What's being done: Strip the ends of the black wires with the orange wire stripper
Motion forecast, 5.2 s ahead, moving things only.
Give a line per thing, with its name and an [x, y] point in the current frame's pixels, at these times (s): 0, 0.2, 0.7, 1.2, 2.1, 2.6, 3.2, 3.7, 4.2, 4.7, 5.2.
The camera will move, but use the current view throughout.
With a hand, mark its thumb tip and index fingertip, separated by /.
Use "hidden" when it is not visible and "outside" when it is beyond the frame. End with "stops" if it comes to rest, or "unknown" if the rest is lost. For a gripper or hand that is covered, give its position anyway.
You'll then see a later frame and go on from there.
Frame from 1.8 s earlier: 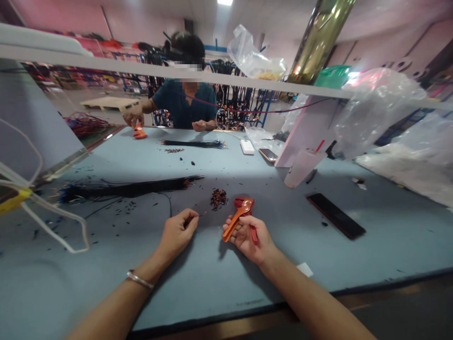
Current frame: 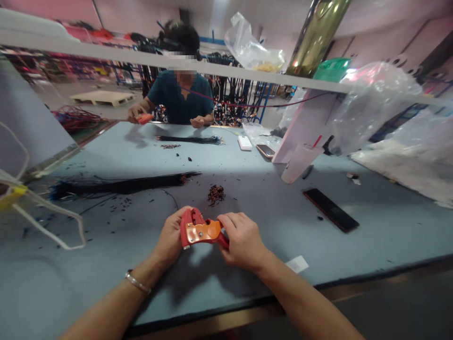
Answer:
orange and red wire stripper: [207, 232] [206, 233] [209, 230] [210, 230] [207, 217] [208, 214] [223, 201] [242, 194] [247, 197] [229, 210] [220, 223]
single thin black wire: [175, 199] [177, 200] [180, 200] [181, 200] [183, 196] [184, 195] stops
left hand: [203, 224]/[199, 222] [205, 226]/[202, 221] [208, 229]/[208, 226] [209, 229]/[211, 229] [206, 218]/[200, 222] [206, 211]/[201, 219] [193, 206]/[193, 210] [195, 207]/[195, 211] [195, 207]/[194, 215] [192, 208]/[194, 212] [194, 208]/[196, 211]
right hand: [221, 237]/[214, 224] [220, 237]/[213, 223] [223, 235]/[217, 220] [223, 234]/[221, 226] [218, 229]/[219, 221] [218, 225]/[221, 220] [233, 210]/[233, 201] [239, 210]/[232, 204] [244, 210]/[236, 204] [230, 229]/[219, 225] [225, 245]/[213, 245]

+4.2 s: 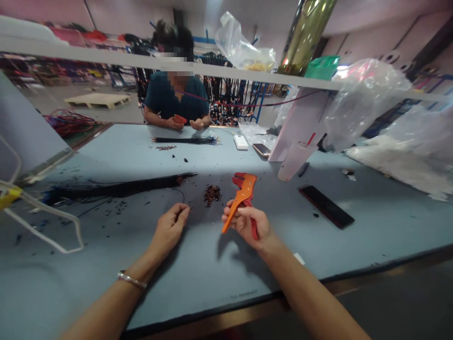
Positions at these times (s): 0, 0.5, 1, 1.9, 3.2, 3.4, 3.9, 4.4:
orange and red wire stripper: [242, 196] [225, 210] [216, 224] stops
right hand: [239, 210]/[231, 204] [225, 229]/[215, 226] [221, 246]/[208, 246] [220, 251]/[209, 250] [217, 252]/[211, 251] [217, 250]/[212, 249] [214, 249]/[212, 251] [212, 248]/[215, 253]

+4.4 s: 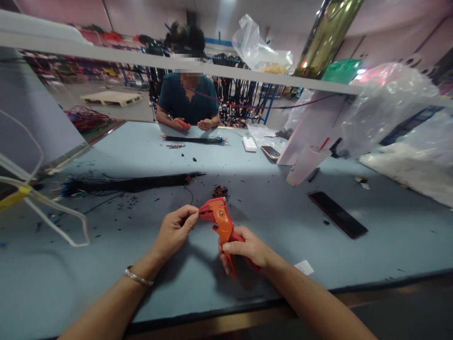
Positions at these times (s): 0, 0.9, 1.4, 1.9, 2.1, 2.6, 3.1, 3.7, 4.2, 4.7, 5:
orange and red wire stripper: [224, 226] [224, 226] [224, 226] [224, 224] [224, 224] [224, 221] [231, 215] [241, 209] [232, 211] [226, 215] [214, 227]
left hand: [199, 213]/[200, 220] [199, 214]/[200, 221] [200, 213]/[201, 220] [200, 212]/[201, 219] [201, 212]/[201, 219] [200, 211]/[200, 218] [197, 208]/[198, 215] [196, 206]/[196, 212] [196, 206]/[195, 213] [209, 214]/[206, 222] [211, 221]/[208, 218]
right hand: [222, 248]/[223, 253] [220, 248]/[225, 256] [219, 248]/[225, 255] [218, 247]/[225, 257] [219, 247]/[226, 257] [218, 242]/[227, 248] [229, 231]/[225, 234] [243, 218]/[234, 220] [228, 235]/[225, 230] [227, 235]/[225, 225] [227, 239]/[223, 224]

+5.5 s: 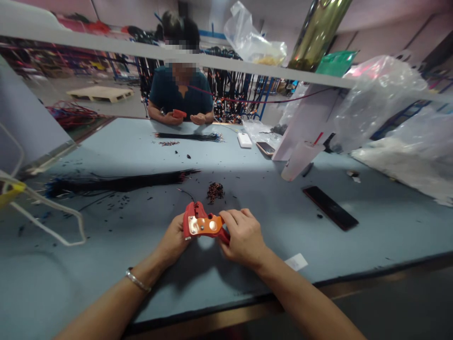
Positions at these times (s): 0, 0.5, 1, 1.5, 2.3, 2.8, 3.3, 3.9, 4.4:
orange and red wire stripper: [210, 226] [210, 223] [208, 219] [207, 217] [232, 196] [228, 210] [234, 200] [212, 219] [209, 232]
left hand: [208, 228]/[209, 222] [209, 224]/[203, 233] [210, 219]/[199, 232] [208, 217]/[196, 229] [195, 208]/[193, 212] [191, 206]/[191, 212] [189, 206]/[189, 214] [176, 199]/[178, 207] [177, 199]/[178, 207]
right hand: [223, 234]/[219, 218] [224, 235]/[221, 225] [222, 232]/[222, 226] [219, 230]/[221, 225] [228, 213]/[230, 213] [232, 224]/[222, 227] [237, 217]/[225, 209] [223, 248]/[214, 212] [232, 242]/[212, 222]

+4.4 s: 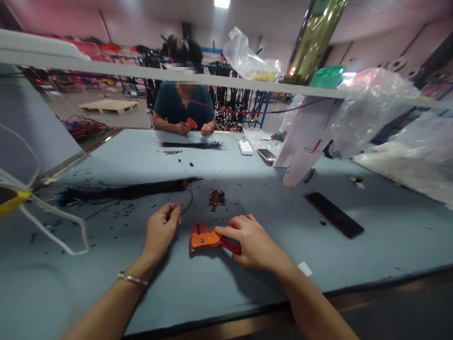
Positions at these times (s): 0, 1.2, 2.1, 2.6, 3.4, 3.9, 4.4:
orange and red wire stripper: [212, 239] [249, 215] [238, 228] [239, 227] [219, 264] [230, 238] [231, 234]
single thin black wire: [192, 197] [193, 198] [193, 197] [192, 198] [192, 201] [153, 214] [152, 214]
left hand: [181, 207]/[181, 215] [193, 214]/[196, 217] [193, 214]/[193, 220] [190, 215]/[192, 219] [194, 222]/[197, 221] [182, 221]/[192, 217] [187, 214]/[191, 216]
right hand: [235, 250]/[215, 230] [232, 228]/[233, 220] [223, 245]/[220, 232] [223, 243]/[219, 233] [220, 256]/[213, 244] [217, 249]/[217, 232] [219, 249]/[219, 232]

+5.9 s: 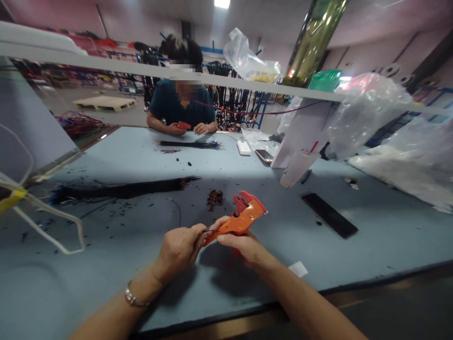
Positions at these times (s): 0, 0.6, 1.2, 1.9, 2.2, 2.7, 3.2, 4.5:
left hand: [204, 234]/[206, 232] [208, 238]/[209, 241] [210, 239]/[214, 237] [212, 239]/[218, 227] [209, 235]/[209, 233] [211, 239]/[213, 234] [210, 238]/[212, 232] [203, 229]/[204, 231]
right hand: [218, 241]/[215, 230] [220, 229]/[218, 227] [216, 231]/[214, 228] [214, 235]/[212, 231] [215, 232]/[214, 228] [210, 237]/[209, 233] [213, 233]/[210, 230] [220, 228]/[214, 225]

